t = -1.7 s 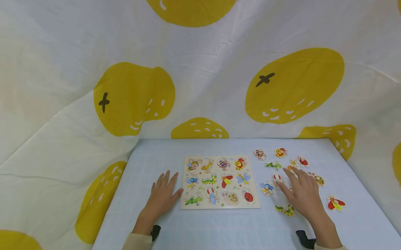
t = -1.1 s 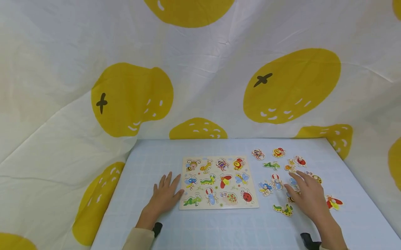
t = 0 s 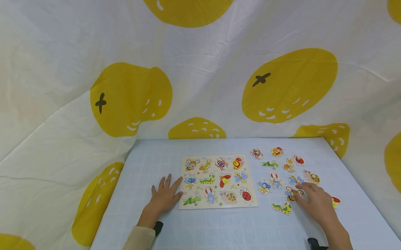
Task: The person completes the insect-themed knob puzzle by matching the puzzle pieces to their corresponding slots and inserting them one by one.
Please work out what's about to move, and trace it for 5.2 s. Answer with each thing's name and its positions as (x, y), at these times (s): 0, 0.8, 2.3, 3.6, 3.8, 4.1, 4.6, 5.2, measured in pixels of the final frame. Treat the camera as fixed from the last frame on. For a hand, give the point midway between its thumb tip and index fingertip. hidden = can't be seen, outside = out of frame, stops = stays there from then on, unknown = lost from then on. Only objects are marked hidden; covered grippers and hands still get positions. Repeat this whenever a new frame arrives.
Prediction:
striped bee puzzle piece: (293, 194) (292, 194) (285, 191) (243, 176) (236, 173) (226, 172) (211, 167) (198, 165)
right hand: (296, 194) (293, 199) (286, 195) (243, 176) (236, 174) (226, 172) (212, 168) (198, 164)

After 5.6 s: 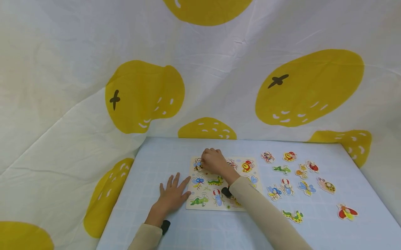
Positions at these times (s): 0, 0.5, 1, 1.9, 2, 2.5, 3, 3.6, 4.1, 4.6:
right hand: (201, 163) (200, 165) (199, 165) (198, 164) (199, 164) (209, 163) (224, 163) (241, 167) (260, 167) (281, 169)

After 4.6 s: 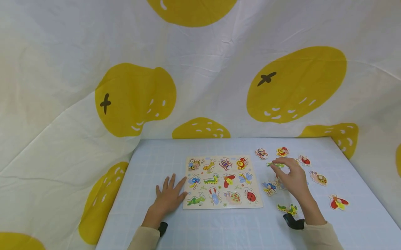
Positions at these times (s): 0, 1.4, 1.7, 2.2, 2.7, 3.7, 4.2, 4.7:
orange ant puzzle piece: (294, 165) (294, 165) (294, 165) (294, 164) (293, 164) (287, 166) (273, 164) (262, 163)
right hand: (273, 165) (300, 163) (298, 165) (297, 166) (297, 166) (290, 166) (276, 163) (264, 163)

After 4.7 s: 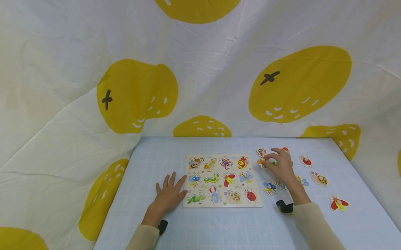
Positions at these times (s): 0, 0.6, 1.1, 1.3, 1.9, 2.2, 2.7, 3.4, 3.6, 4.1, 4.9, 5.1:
orange ant puzzle piece: (263, 162) (250, 161) (238, 160) (233, 160) (221, 161) (217, 162) (212, 164) stops
right hand: (265, 162) (251, 161) (239, 160) (234, 160) (222, 160) (217, 161) (211, 164) (208, 166) (207, 167) (208, 167) (212, 163) (216, 162)

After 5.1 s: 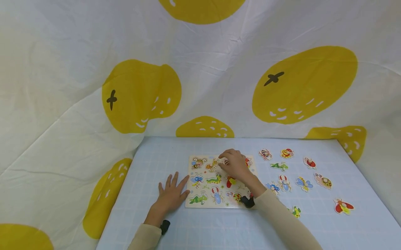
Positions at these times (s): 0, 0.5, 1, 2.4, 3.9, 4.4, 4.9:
purple striped spider puzzle piece: (265, 154) (265, 154) (265, 154) (265, 154) (266, 154) (263, 154) (255, 155)
right hand: (218, 163) (229, 164) (241, 164) (267, 152) (267, 155) (265, 155) (257, 155)

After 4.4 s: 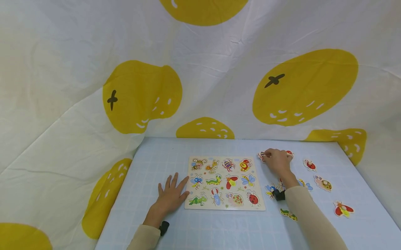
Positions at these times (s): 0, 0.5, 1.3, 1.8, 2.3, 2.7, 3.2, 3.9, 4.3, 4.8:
purple striped spider puzzle piece: (263, 156) (255, 157) (241, 160) (230, 163) stops
right hand: (265, 156) (257, 157) (240, 160) (230, 162) (228, 165) (227, 165) (227, 166) (227, 166) (229, 163) (239, 161)

